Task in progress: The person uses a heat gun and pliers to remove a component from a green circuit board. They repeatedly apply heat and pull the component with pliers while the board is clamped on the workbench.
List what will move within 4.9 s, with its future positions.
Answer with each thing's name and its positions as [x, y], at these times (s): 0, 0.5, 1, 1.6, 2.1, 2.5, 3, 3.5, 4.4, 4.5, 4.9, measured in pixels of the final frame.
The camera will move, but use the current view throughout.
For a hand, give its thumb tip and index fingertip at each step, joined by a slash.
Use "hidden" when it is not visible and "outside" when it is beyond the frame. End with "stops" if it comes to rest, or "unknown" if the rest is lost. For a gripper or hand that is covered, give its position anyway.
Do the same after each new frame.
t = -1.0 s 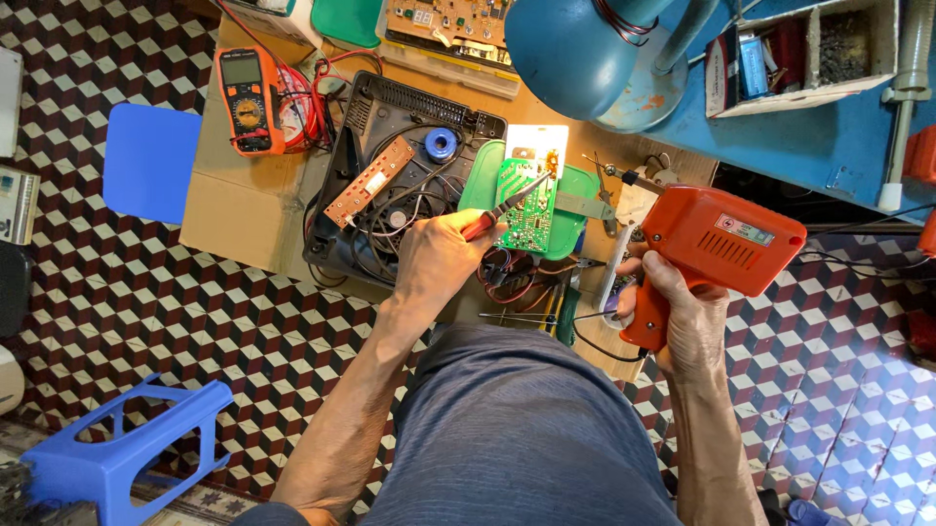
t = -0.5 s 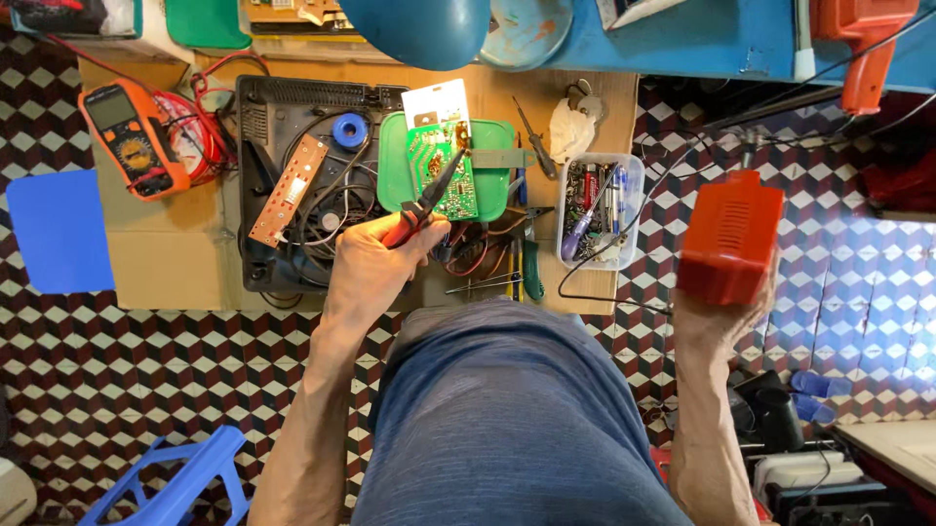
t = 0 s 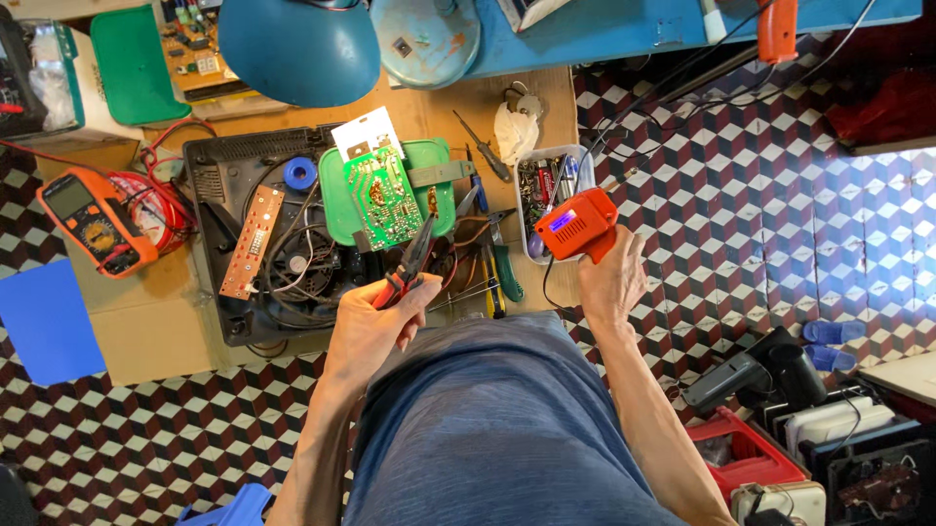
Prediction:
orange soldering gun: [579, 225] [588, 213] [580, 210] [539, 175] [545, 169] [502, 159] stops
red-handled needle-nose pliers: [405, 272] [420, 270] [418, 269] [395, 262] [380, 241] [369, 239] [394, 257] [477, 206] [467, 170] stops
green circuit board with heatsink: [379, 183] [379, 183] [379, 183] [379, 183] [379, 183] [379, 183] [379, 183] [379, 183] [391, 147] stops
left hand: [430, 288]/[437, 290] [441, 290]/[447, 293] [438, 291]/[447, 292] [402, 277]/[430, 291] [381, 245]/[395, 268] [370, 242]/[375, 277] [401, 286]/[418, 305] [427, 263]/[452, 290] [379, 159]/[377, 174] [380, 158]/[377, 174] [391, 159]/[387, 175]
right hand: [589, 257]/[617, 228] [599, 244]/[624, 216] [594, 241]/[618, 215] [558, 202]/[571, 174] [563, 196]/[585, 154] [500, 221]/[492, 220] [401, 255]/[380, 266] [468, 216]/[465, 234] [463, 190]/[496, 197] [464, 193]/[498, 201] [460, 190]/[489, 207]

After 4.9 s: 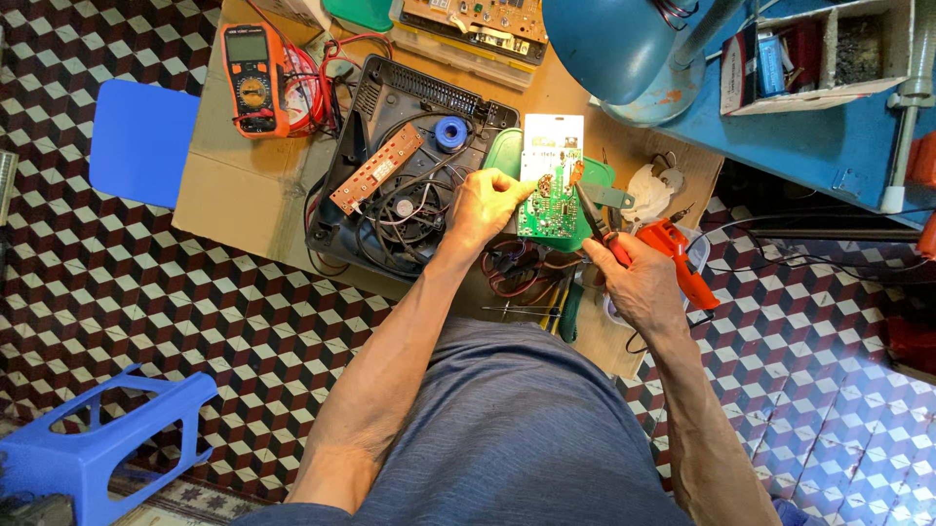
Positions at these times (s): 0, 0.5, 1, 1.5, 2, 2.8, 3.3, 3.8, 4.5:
red-handled needle-nose pliers: [604, 232] [612, 236] [608, 243] [613, 249] [621, 261] [618, 270] [628, 268] [624, 266] [622, 261]
green circuit board with heatsink: [550, 178] [549, 184] [551, 189] [551, 189] [556, 196] [567, 193] [571, 195] [571, 193] [563, 190]
left hand: [534, 184]/[519, 194] [532, 195]/[525, 201] [529, 199]/[517, 201] [537, 190]/[549, 192] [543, 210]/[545, 192] [545, 209]/[563, 191] [546, 211]/[569, 190] [549, 216]/[566, 185] [553, 213]/[562, 177]
right hand: [590, 247]/[606, 274] [597, 249]/[612, 278] [597, 259]/[617, 284] [600, 261]/[617, 286] [610, 274]/[621, 298] [606, 289]/[610, 292] [615, 285]/[621, 295] [610, 282]/[619, 293] [610, 279]/[618, 295]

